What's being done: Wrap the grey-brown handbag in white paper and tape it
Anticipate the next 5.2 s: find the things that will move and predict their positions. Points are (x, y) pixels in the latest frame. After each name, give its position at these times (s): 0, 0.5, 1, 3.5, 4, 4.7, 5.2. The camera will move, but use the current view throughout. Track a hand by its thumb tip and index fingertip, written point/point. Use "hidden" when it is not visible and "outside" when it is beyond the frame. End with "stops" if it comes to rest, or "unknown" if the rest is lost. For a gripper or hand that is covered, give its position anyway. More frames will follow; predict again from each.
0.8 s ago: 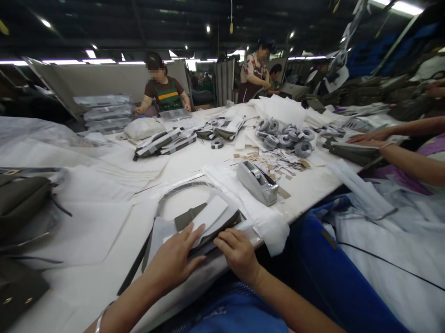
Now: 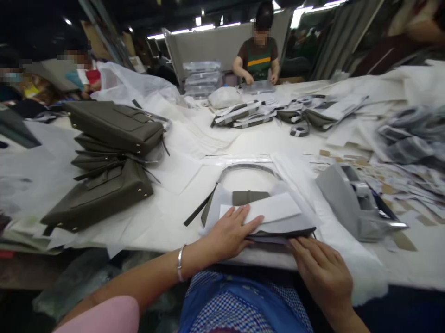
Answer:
grey-brown handbag with white paper covering: (256, 215) (251, 214) (251, 215) hidden hidden (242, 197) (239, 196)
folded white foam piece: (275, 240) hidden hidden hidden hidden (272, 208) (273, 208)
long white paper strip: hidden hidden hidden hidden hidden (324, 228) (316, 218)
left hand: (251, 243)/(262, 218) (241, 233)/(262, 221) (252, 233)/(272, 221) unknown
right hand: (296, 248)/(290, 240) (285, 235)/(273, 220) (287, 238)/(276, 224) unknown

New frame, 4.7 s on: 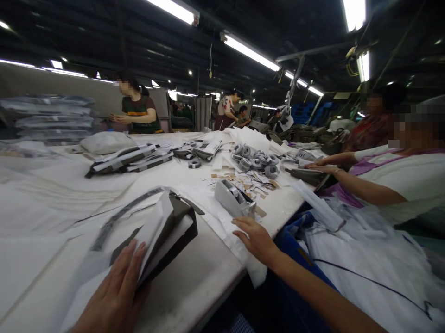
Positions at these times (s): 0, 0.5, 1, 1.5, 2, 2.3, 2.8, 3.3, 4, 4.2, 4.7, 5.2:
grey-brown handbag with white paper covering: (143, 252) (137, 252) (134, 255) (134, 255) (134, 258) (134, 257) (130, 255) (133, 266) (154, 260) (153, 262) (159, 265) (157, 264)
long white paper strip: (226, 231) (222, 227) (224, 227) (223, 227) (225, 226) (228, 229) (208, 279) (200, 292) (190, 231) (189, 220) (185, 199) (179, 202)
left hand: (140, 279)/(141, 249) (140, 278)/(142, 246) (138, 278)/(141, 246) (137, 278)/(140, 246) (141, 277)/(140, 245) (141, 275)/(140, 244) (136, 276)/(134, 245) (137, 279)/(153, 246) (170, 271)/(178, 248) (175, 274)/(183, 252) (179, 278)/(186, 256) (171, 281)/(184, 258)
right hand: (234, 234)/(228, 225) (230, 230)/(227, 222) (234, 221)/(230, 220) (232, 224)/(228, 220) (235, 237)/(234, 241) (234, 221)/(231, 224) (200, 269)/(200, 242) (182, 266)/(176, 254) unknown

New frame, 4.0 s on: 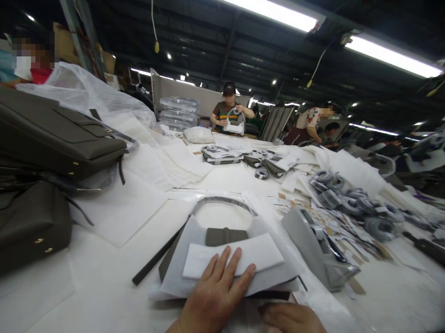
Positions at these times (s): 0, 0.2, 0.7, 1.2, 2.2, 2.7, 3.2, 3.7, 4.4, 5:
grey-brown handbag with white paper covering: (228, 261) (224, 261) (227, 266) (226, 265) (217, 262) (221, 266) (219, 267) (217, 266) (220, 268) (223, 266)
long white paper strip: (254, 247) (254, 234) (253, 208) (247, 209) (256, 285) (258, 286) (259, 287) (256, 290) (257, 284) (261, 276)
left hand: (240, 284)/(254, 266) (241, 290)/(255, 273) (242, 295)/(256, 279) (236, 294)/(255, 279) (221, 290)/(243, 276) (229, 316)/(260, 287) (240, 312)/(264, 302) (242, 312)/(260, 297) (239, 311)/(258, 299) (238, 312)/(259, 297)

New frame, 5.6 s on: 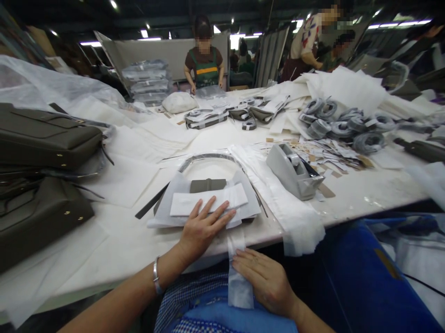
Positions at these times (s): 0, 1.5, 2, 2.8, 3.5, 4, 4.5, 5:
grey-brown handbag with white paper covering: (207, 202) (201, 200) (201, 201) (198, 202) (199, 200) (200, 200) stops
long white paper strip: (238, 264) (233, 196) stops
piece of clear tape: hidden hidden hidden hidden (322, 188) (293, 195) (233, 196) (233, 196)
left hand: (221, 224)/(234, 213) (224, 219)/(233, 206) (219, 219)/(232, 206) (212, 219)/(233, 208) (213, 221)/(233, 209) (214, 219)/(233, 208) (225, 218)/(232, 207) (222, 217)/(231, 206)
right hand: (251, 274)/(233, 267) (229, 189)/(237, 191) (253, 219)/(242, 210) unknown

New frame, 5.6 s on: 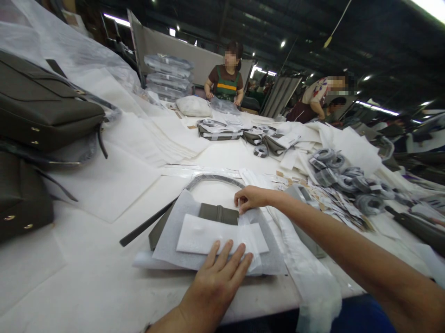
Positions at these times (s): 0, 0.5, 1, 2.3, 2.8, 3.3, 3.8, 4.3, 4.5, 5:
grey-brown handbag with white paper covering: (214, 235) (217, 236) (216, 239) (217, 221) (217, 217) (220, 216) (215, 206) (210, 196) (214, 191) (229, 240)
long white paper strip: (252, 236) (253, 239) (252, 240) (254, 201) (255, 195) (256, 198) (248, 179) (247, 170) (251, 166) (269, 233)
long white paper strip: hidden hidden hidden hidden hidden hidden (247, 297) (220, 290) (222, 324) outside
piece of clear tape: (243, 218) (245, 231) (245, 225) hidden hidden hidden hidden hidden hidden hidden
left hand: (243, 274)/(252, 257) (243, 275)/(253, 257) (233, 270)/(253, 258) (193, 254)/(203, 232) (185, 246)/(195, 230) (188, 248)/(195, 229) (182, 244)/(179, 218) (178, 231)/(175, 205) (179, 226)/(178, 201) (199, 270)/(215, 258)
right hand: (241, 214)/(238, 208) (240, 231)/(234, 212) (239, 213)/(234, 209) (239, 258)/(245, 250) (271, 244)/(267, 230) unknown

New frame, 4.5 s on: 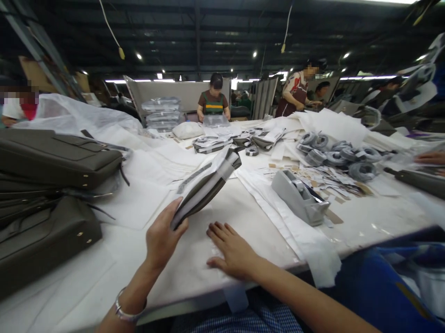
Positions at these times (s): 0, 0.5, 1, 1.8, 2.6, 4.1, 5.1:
grey-brown handbag with white paper covering: (205, 187) (222, 218) (221, 224) (222, 221) (225, 222) (226, 222) (231, 222)
long white paper strip: (227, 163) (251, 207) (248, 200) (245, 201) (249, 205) (251, 207) (256, 215)
long white paper strip: (231, 282) (230, 286) (203, 197) (194, 199) (220, 242) (212, 243) (215, 289)
left hand: (185, 217)/(180, 199) (205, 245)/(215, 233) (215, 254)/(225, 241) (216, 254)/(225, 240) (215, 256)/(215, 241) (206, 250)/(216, 238) (204, 251)/(215, 238)
right hand: (206, 260)/(206, 230) (222, 251)/(214, 247) (196, 197)/(201, 195) (190, 197)/(196, 195) (230, 245)/(218, 248) (211, 221)/(206, 220) (223, 332)/(214, 317)

